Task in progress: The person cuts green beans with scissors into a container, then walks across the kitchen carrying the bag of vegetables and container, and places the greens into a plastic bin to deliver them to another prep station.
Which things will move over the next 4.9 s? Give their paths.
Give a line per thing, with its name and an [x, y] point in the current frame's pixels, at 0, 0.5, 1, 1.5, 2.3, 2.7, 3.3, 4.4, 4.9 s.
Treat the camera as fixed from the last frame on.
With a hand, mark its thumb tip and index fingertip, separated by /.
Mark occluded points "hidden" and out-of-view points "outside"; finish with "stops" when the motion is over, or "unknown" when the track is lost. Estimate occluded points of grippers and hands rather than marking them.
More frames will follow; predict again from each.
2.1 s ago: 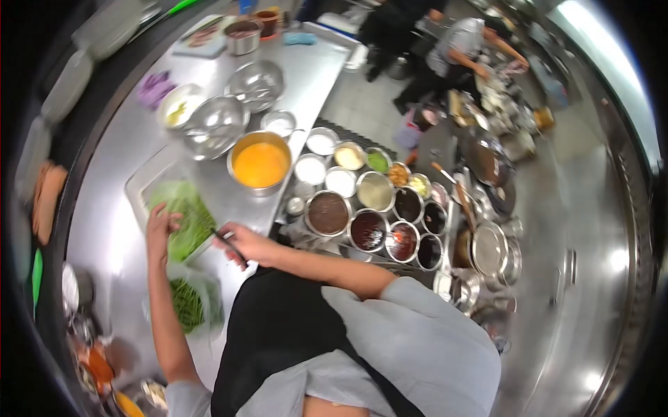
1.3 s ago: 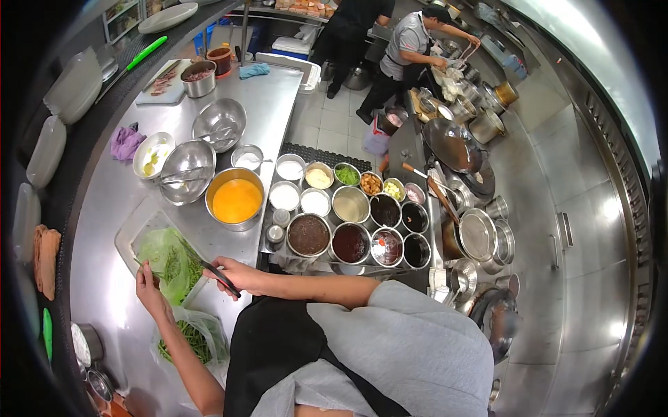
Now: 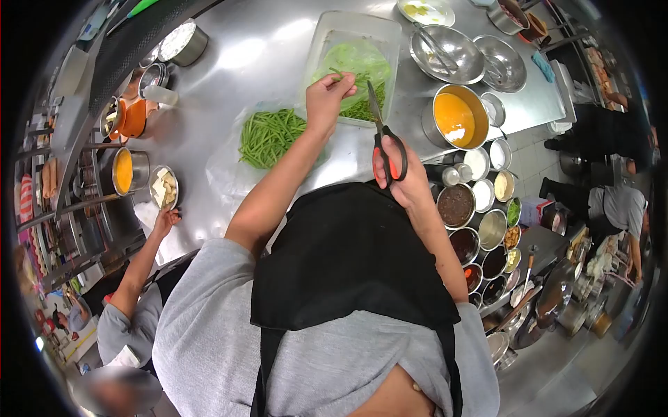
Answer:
black and red scissors: [381, 130] [384, 118] [379, 115] [395, 128] [396, 129] [391, 126] [395, 134] [387, 129] [402, 143]
left hand: [349, 77]/[351, 78] [307, 99]/[304, 95] [344, 75]/[348, 74] [337, 83]/[336, 81] [363, 75]/[360, 73] [370, 86]/[367, 89] [381, 79]/[376, 80] [370, 74]/[366, 69] [311, 109]/[309, 105]
right hand: [389, 136]/[380, 149] [389, 123]/[384, 138] [382, 119]/[378, 133] [399, 135]/[392, 145] [398, 138]/[390, 145] [394, 135]/[387, 138] [389, 148]/[391, 140] [399, 137]/[383, 147] [408, 153]/[397, 156]

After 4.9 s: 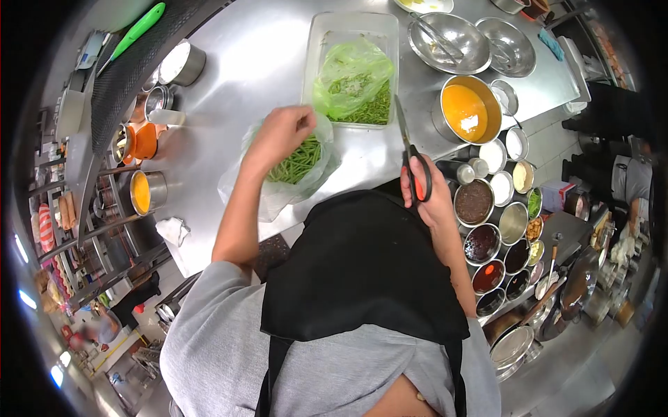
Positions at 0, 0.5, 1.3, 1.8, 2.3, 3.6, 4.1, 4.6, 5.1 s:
black and red scissors: [408, 148] [401, 144] [383, 118] [384, 127] [404, 142] [411, 143] [399, 135] [396, 132] [400, 147]
left hand: [311, 122]/[309, 117] [335, 86]/[335, 85] [354, 72]/[347, 70] [328, 66]/[325, 67] [351, 77]/[351, 74] [360, 94]/[359, 91] [364, 86]/[358, 82] [359, 64]/[355, 62] [353, 106]/[347, 101]
right hand: [415, 159]/[405, 161] [399, 155]/[397, 152] [394, 124]/[385, 138] [403, 134]/[381, 144] [404, 151]/[398, 153] [405, 155]/[404, 152] [397, 144]/[395, 146] [414, 139]/[392, 148] [411, 153]/[399, 168]

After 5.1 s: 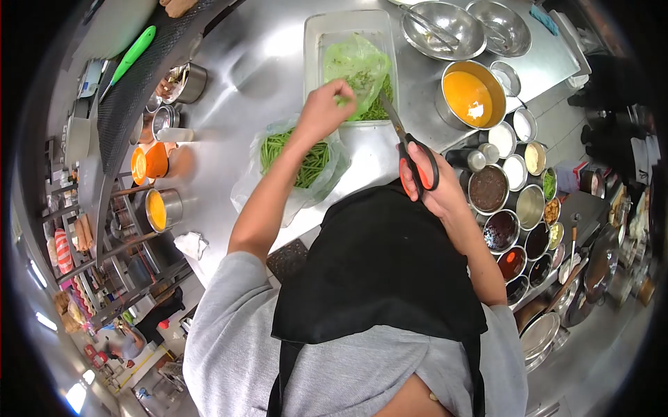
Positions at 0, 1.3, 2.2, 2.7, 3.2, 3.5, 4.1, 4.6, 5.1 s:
black and red scissors: [404, 139] [422, 141] [391, 123] [416, 136] [399, 130] [389, 116] [406, 124] [401, 125] [388, 112]
left hand: [354, 103]/[348, 100] [347, 80]/[338, 74] [357, 86]/[359, 81] [352, 83]/[352, 81] [355, 81]/[350, 78] [357, 78]/[352, 74] [357, 85]/[358, 76] [361, 68]/[356, 70] [365, 64]/[365, 66]
right hand: [415, 143]/[406, 160] [420, 151]/[418, 149] [399, 130]/[394, 144] [419, 144]/[413, 151] [401, 135]/[397, 143] [391, 121]/[389, 136] [407, 131]/[405, 142] [403, 131]/[401, 143] [409, 114]/[392, 131]

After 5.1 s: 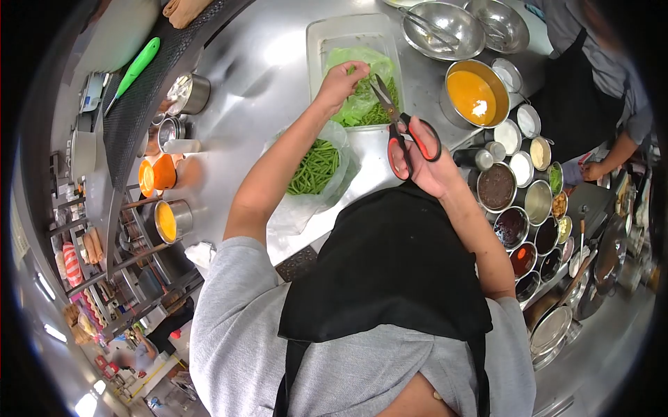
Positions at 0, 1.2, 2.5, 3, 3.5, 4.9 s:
black and red scissors: [397, 117] [427, 121] [441, 148] [364, 93] [361, 101] [379, 77]
clear bag of green beans: [310, 169] [310, 169] [286, 186] [300, 188] [288, 198] [293, 214]
left hand: [370, 68]/[370, 70] [365, 128]/[339, 135] [375, 187]/[367, 173] [268, 219]/[259, 213] [247, 234]/[242, 221] [255, 217]/[262, 214]
right hand: [417, 117]/[402, 135] [429, 132]/[426, 127] [435, 150]/[437, 138] [369, 105]/[375, 91] [350, 96]/[363, 81] [384, 73]/[375, 79]

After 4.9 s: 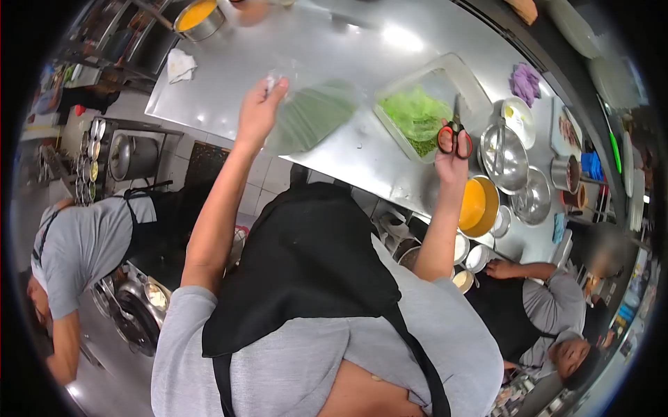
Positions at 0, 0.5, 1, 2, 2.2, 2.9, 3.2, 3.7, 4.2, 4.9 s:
black and red scissors: [455, 127] [240, 128] [120, 159] [126, 87] [134, 80] [171, 54] [206, 23] outside outside outside
clear bag of green beans: [310, 115] [228, 217] [139, 202] [121, 109] [129, 98] [124, 55] [146, 11] outside outside outside
left hand: [290, 82]/[290, 88] [238, 156]/[237, 156] [164, 183]/[154, 164] [111, 103]/[115, 104] [126, 96]/[130, 97] [121, 57]/[126, 55] [141, 15]/[144, 14] outside outside outside
right hand: [461, 130]/[451, 125] [239, 159]/[244, 133] [128, 183]/[125, 165] [122, 89]/[128, 94] [130, 82]/[133, 89] [170, 49]/[169, 57] [203, 21]/[204, 26] outside outside outside

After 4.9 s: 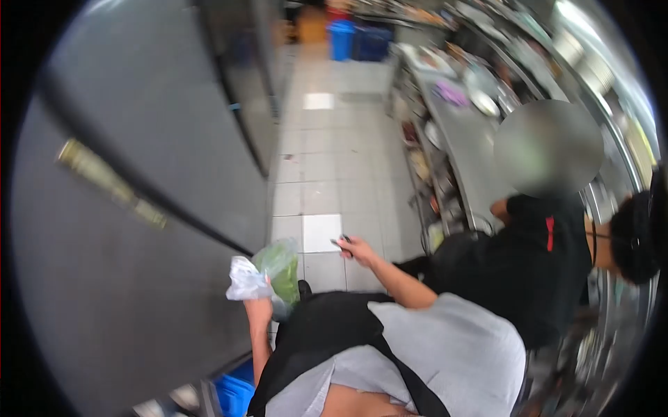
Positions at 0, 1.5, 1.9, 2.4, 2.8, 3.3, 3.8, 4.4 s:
black and red scissors: [343, 246] [287, 9] [260, 3] [247, 7] hidden hidden hidden hidden
clear bag of green beans: [271, 273] [281, 159] [279, 127] [336, 140] [344, 126] [302, 128] [298, 103] [326, 108]
translucent rectangular plastic container: [525, 148] [525, 148] [525, 148] [525, 148] [525, 148] [525, 148] [525, 148] [527, 163]
light green plastic bag: [530, 153] [530, 153] [530, 153] [530, 153] [530, 153] [530, 153] [530, 153] [534, 170]
left hand: [263, 278]/[259, 275] [275, 153]/[273, 152] [287, 128]/[286, 132] [337, 136]/[337, 142] [348, 122]/[348, 128] [284, 118]/[282, 121] [293, 87]/[295, 88] [320, 100]/[319, 102]
right hand: [339, 240]/[340, 247] [292, 5]/[292, 8] [260, 0]/[261, 2] [247, 5]/[246, 7] [216, 20]/[214, 25] [273, 34]/[271, 36] [430, 80]/[434, 82] [506, 170]/[515, 165]

